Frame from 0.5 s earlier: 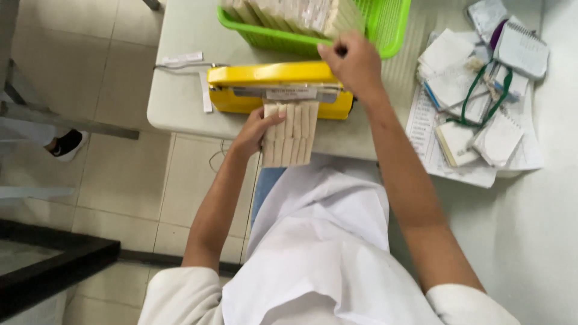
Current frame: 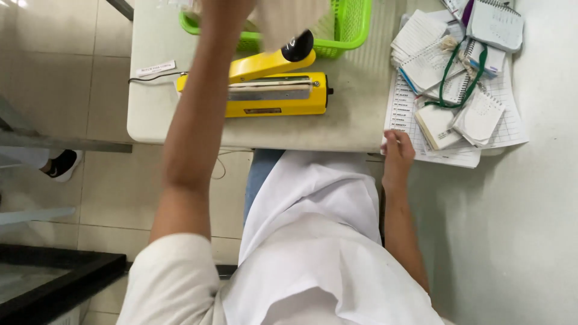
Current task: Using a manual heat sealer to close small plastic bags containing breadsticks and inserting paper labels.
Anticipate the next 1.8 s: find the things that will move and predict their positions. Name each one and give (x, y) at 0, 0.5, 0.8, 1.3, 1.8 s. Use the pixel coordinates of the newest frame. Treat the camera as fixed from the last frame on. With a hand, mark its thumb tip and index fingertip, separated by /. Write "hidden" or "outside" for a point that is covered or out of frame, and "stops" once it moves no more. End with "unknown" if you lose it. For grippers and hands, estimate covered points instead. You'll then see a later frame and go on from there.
clear bag of breadsticks with label: (291, 62) (314, 3) (320, 0) (277, 0) outside
green plastic basket of bagged breadsticks: (298, 16) (298, 16) (298, 16) outside outside
right hand: (391, 132)/(386, 133) (423, 128)/(418, 128) (388, 38)/(389, 34) (289, 23)/outside outside

